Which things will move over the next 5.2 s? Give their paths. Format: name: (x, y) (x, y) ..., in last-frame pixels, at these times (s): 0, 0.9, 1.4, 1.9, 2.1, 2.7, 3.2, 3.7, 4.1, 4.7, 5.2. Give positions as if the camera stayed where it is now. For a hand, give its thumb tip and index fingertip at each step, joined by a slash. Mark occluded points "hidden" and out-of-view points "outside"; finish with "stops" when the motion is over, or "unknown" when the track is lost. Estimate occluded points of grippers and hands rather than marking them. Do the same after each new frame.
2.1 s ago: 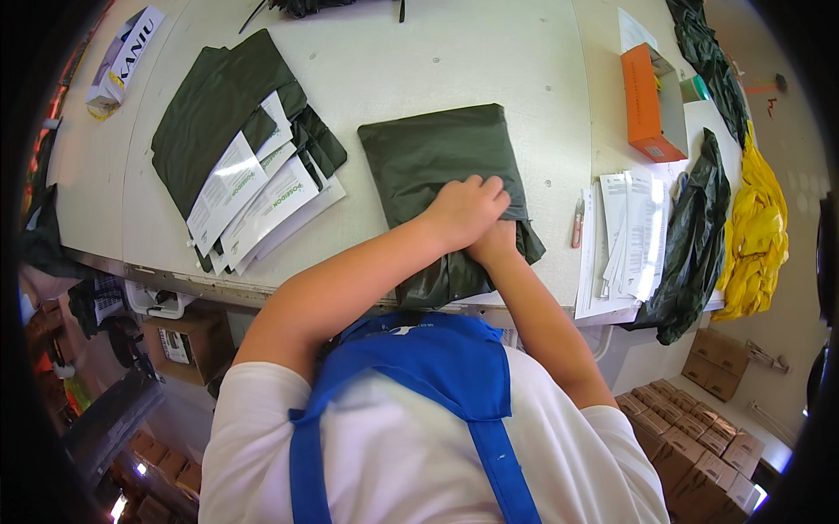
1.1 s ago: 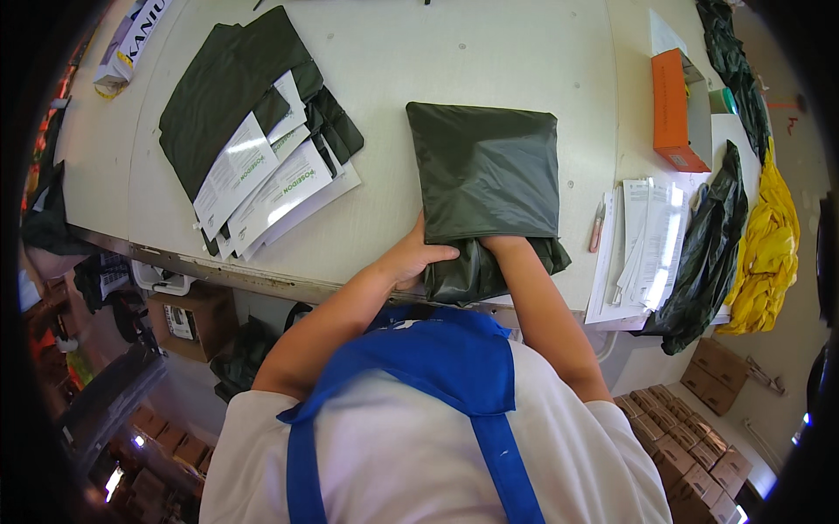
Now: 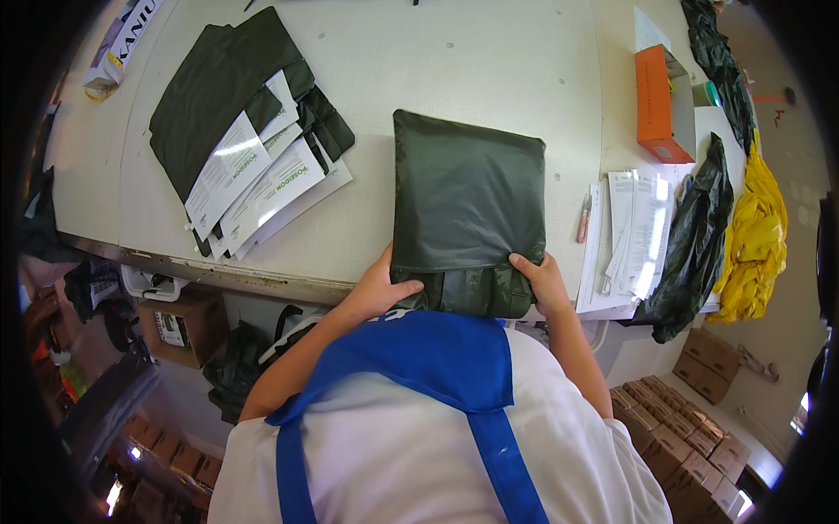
dark green packaging pouch: (469, 196) (493, 271) (506, 268) (512, 268) (512, 269) (518, 288) (520, 292) (514, 281) (506, 280) (504, 255) (496, 241)
folded dark green rain garment: (467, 291) (448, 234) (461, 247) (470, 246) (476, 245) (475, 261) (474, 264) (465, 257) (466, 260) (452, 250) (448, 242)
left hand: (421, 280)/(414, 228) (454, 193)/(454, 173) (460, 203)/(462, 197) (457, 205)/(461, 215) (460, 209)/(467, 210) (476, 229)/(489, 224) (466, 225)/(468, 217) (472, 179)/(467, 180) (465, 184)/(458, 185) (434, 195)/(429, 190) (406, 220)/(406, 213)
right hand: (512, 253)/(513, 242) (477, 173)/(486, 150) (478, 193)/(485, 177) (494, 199)/(495, 170) (501, 211)/(495, 187) (519, 247)/(517, 207) (525, 240)/(519, 195) (494, 207)/(495, 183) (490, 200)/(501, 176) (465, 182)/(479, 159) (474, 180)/(487, 154)

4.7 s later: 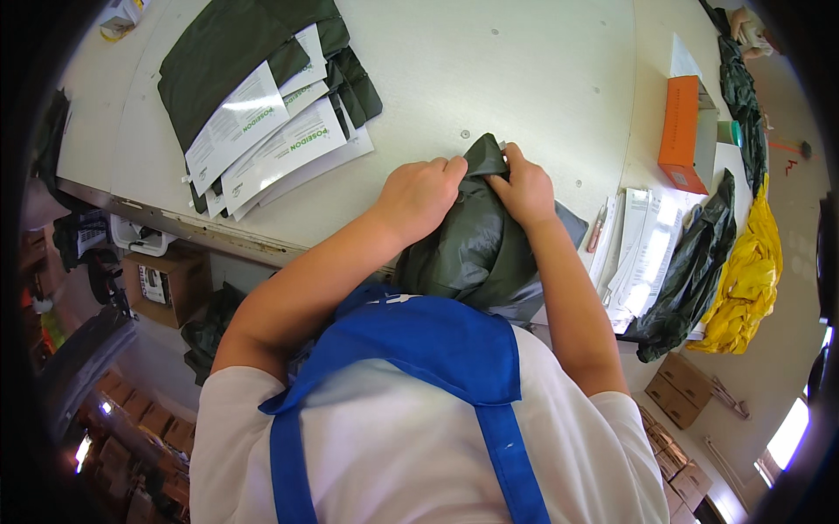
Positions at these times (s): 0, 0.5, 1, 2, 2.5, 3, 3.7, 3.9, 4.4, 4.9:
dark green packaging pouch: (518, 255) (511, 240) (542, 212) (516, 223) (509, 217) (511, 217) (524, 232) (528, 244) (521, 251) (523, 252)
folded dark green rain garment: (465, 242) (461, 233) (499, 200) (481, 177) (470, 176) hidden hidden hidden hidden hidden
left hand: (459, 183)/(455, 176) (421, 203)/(422, 195) (463, 206)/(459, 200) (443, 226)/(434, 223) (425, 226)/(416, 219) (441, 171)/(432, 159) (469, 213)/(463, 207) (483, 231)/(479, 224) (496, 235)/(494, 226) (492, 221)/(488, 218)
right hand: (489, 174)/(506, 153) (499, 174)/(516, 150) (492, 242)/(510, 204) (451, 238)/(452, 214) (442, 238)/(447, 218) (443, 212)/(466, 155) (461, 235)/(486, 186) (468, 238)/(505, 194) (519, 242)/(539, 203) (456, 309)/(452, 297)

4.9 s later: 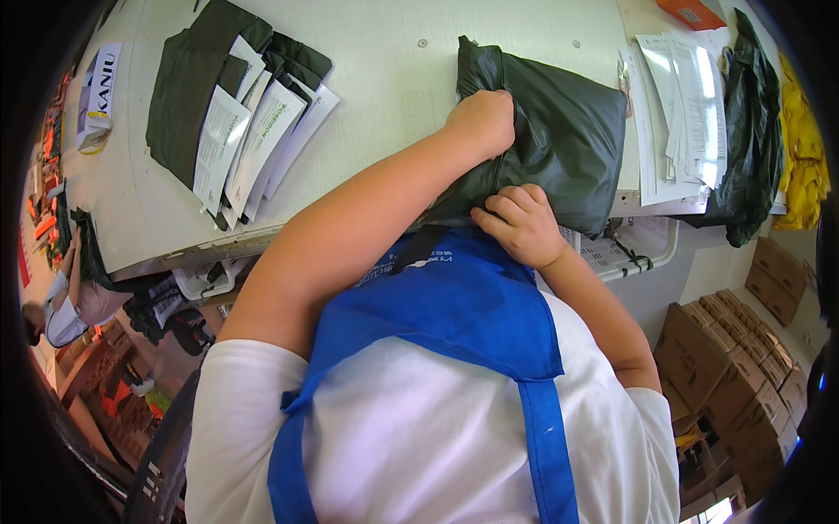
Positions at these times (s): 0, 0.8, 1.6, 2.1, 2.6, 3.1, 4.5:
dark green packaging pouch: (544, 138) (538, 139) (528, 104) (527, 97) (529, 113) (644, 310) hidden
left hand: (498, 119)/(494, 118) (490, 125)/(492, 121) (480, 175)/(463, 164) (487, 208)/(505, 153) (466, 129)/(454, 104) (581, 338)/(616, 306) (201, 187)/(196, 199)
right hand: (490, 226)/(481, 213) (499, 210)/(492, 208) (490, 99)/(485, 97) (492, 78)/(484, 75) (490, 97)/(517, 69) (647, 347)/(668, 331) (332, 44)/(349, 3)

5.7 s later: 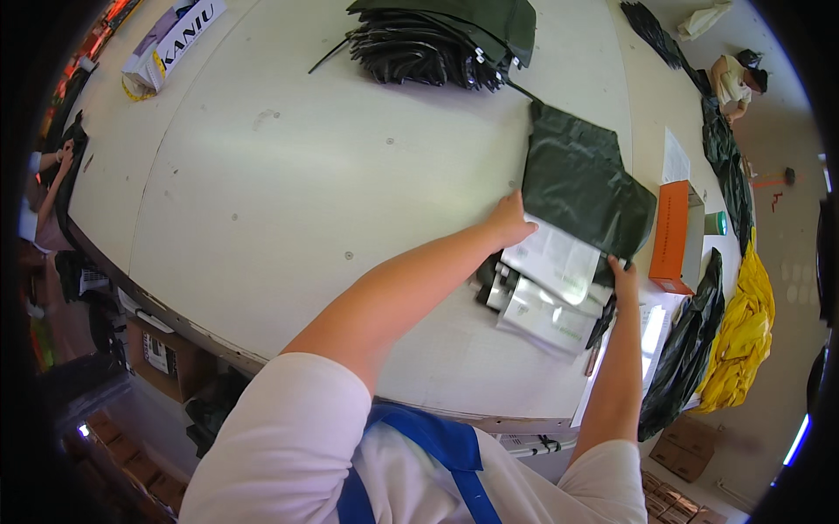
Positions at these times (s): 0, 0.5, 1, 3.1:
stack of flat green pouches with white inserts: (574, 225) (553, 218) (553, 218) hidden
loose dark green rain garment: hidden hidden (253, 434) (311, 516)
left hand: (530, 228)/(516, 197) (365, 336)/(365, 311) (295, 426)/(270, 435) unknown
right hand: (610, 258)/(615, 260) (596, 219)/(621, 214) (262, 326)/(247, 301) outside

